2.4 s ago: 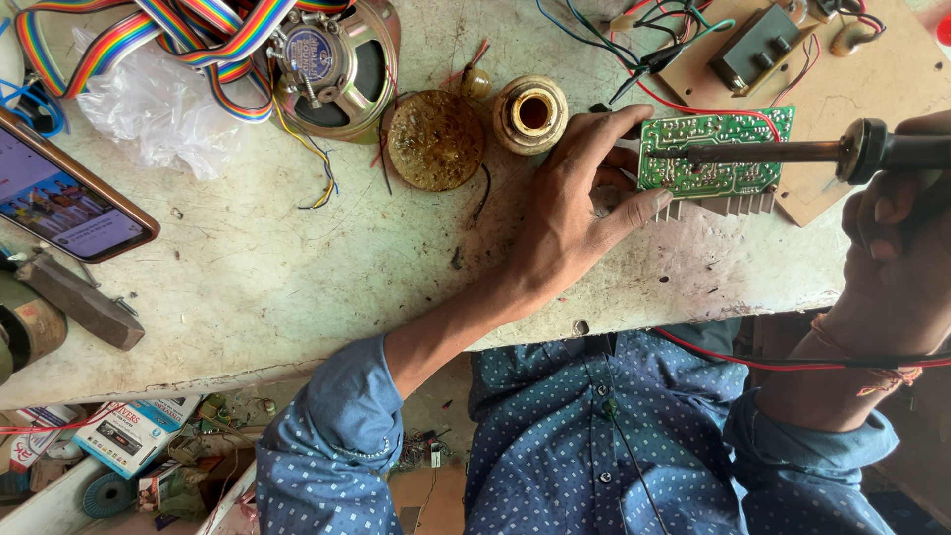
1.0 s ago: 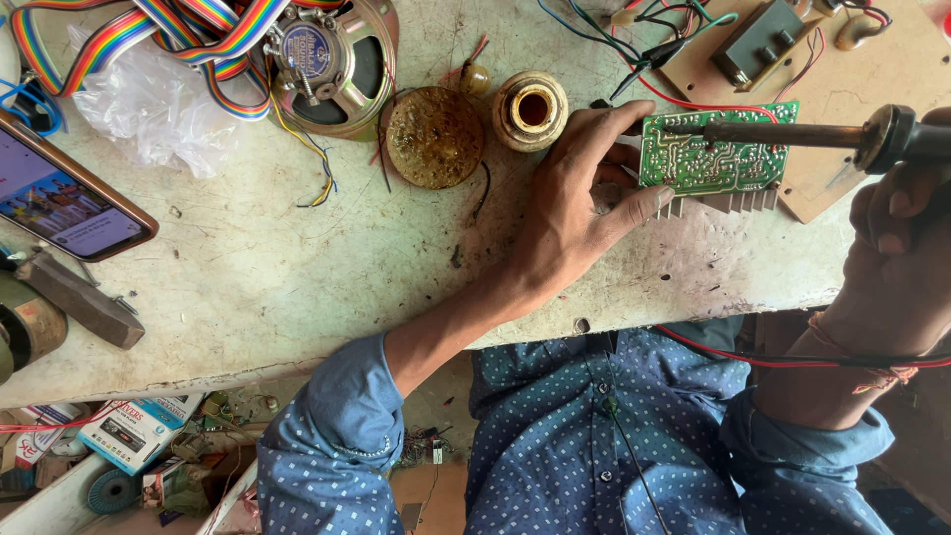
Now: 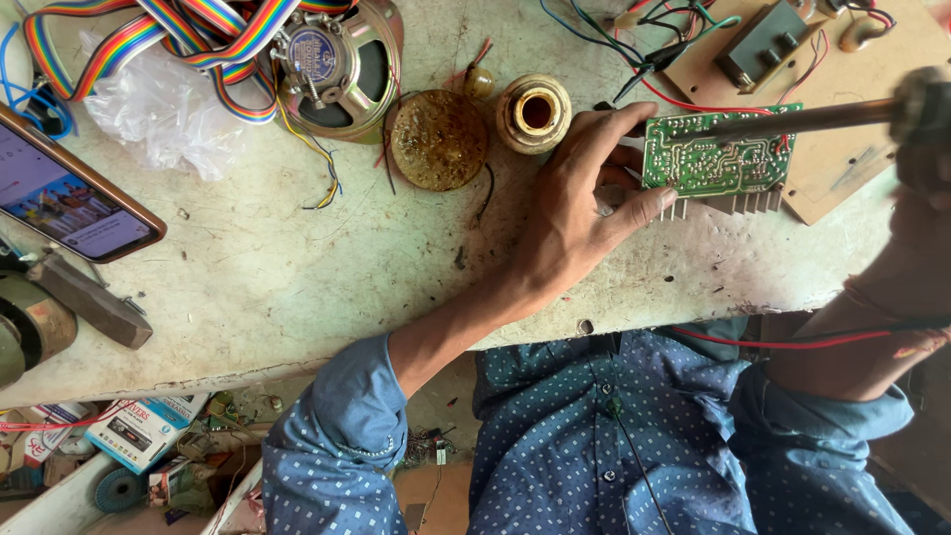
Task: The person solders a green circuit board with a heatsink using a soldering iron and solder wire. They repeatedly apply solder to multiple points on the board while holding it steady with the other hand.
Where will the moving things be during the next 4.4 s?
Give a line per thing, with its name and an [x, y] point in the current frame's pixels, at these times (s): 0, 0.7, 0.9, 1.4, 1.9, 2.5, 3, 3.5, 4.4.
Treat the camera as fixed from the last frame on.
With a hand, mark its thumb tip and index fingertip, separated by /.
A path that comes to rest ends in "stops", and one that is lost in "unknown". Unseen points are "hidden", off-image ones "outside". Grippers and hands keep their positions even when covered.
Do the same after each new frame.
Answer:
soldering iron with black handle: [903, 113] [859, 161] [849, 180] [842, 204] [836, 204] [873, 173] [857, 169] [851, 172] [878, 172]
right hand: outside/[909, 133] outside/[909, 182] outside/[904, 201] [936, 264]/[892, 234] [923, 272]/[884, 241] [920, 184]/[880, 192] [913, 176]/[876, 185] [899, 176]/[868, 188] [899, 189]/[878, 199]

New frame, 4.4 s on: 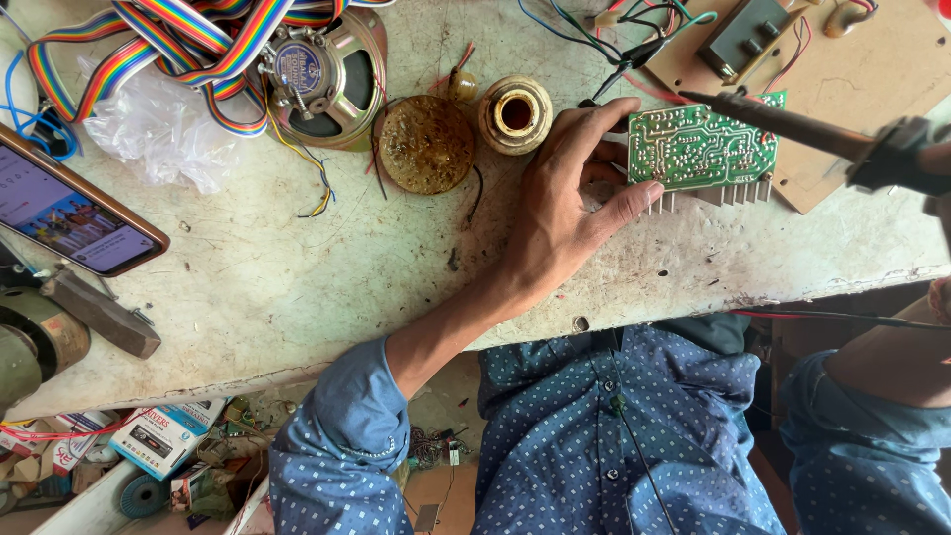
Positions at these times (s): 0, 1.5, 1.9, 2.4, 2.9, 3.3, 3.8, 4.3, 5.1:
soldering iron with black handle: [880, 153] [902, 159] [868, 159] [849, 163] [844, 172] outside [946, 182] outside [933, 215]
right hand: [902, 169]/[880, 180] [901, 230]/[926, 200] [831, 221]/[842, 193] [818, 227]/[818, 200] [817, 223]/[825, 210] outside [950, 252]/[937, 226] outside/[923, 277] outside/[906, 289]

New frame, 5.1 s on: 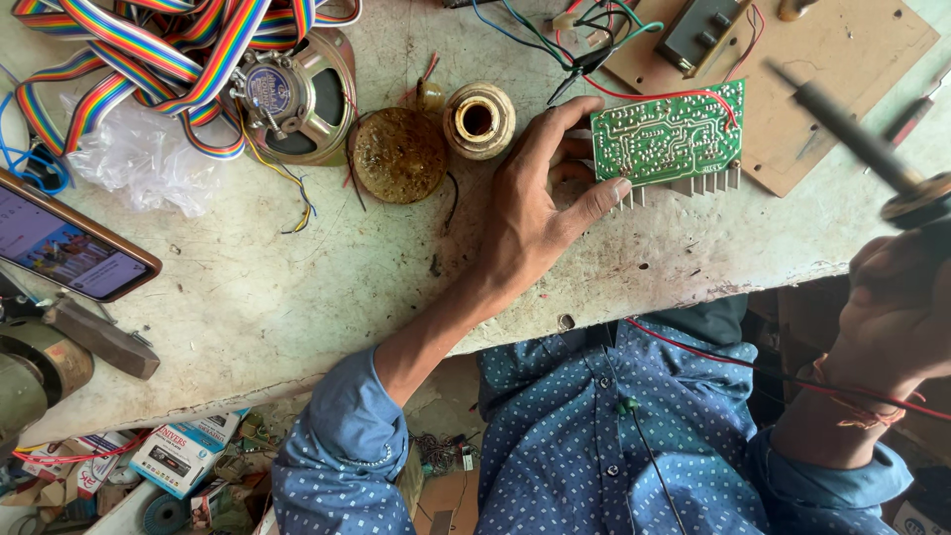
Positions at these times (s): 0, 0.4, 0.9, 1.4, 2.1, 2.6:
green circuit board with heatsink: [669, 135] [677, 143] [663, 146] [649, 169] stops
soldering iron with black handle: [918, 195] [847, 224] [841, 229] [851, 242] [799, 245] [824, 205]
left hand: [627, 188]/[597, 99] [633, 194]/[618, 109] [633, 204]/[629, 108] [624, 176]/[612, 142] [624, 175]/[613, 146] [618, 170]/[607, 147]
right hand: outside/[897, 270] [924, 289]/[885, 233] [921, 296]/[881, 240] [933, 311]/[880, 257] [869, 297]/[857, 252] [924, 239]/[864, 226]

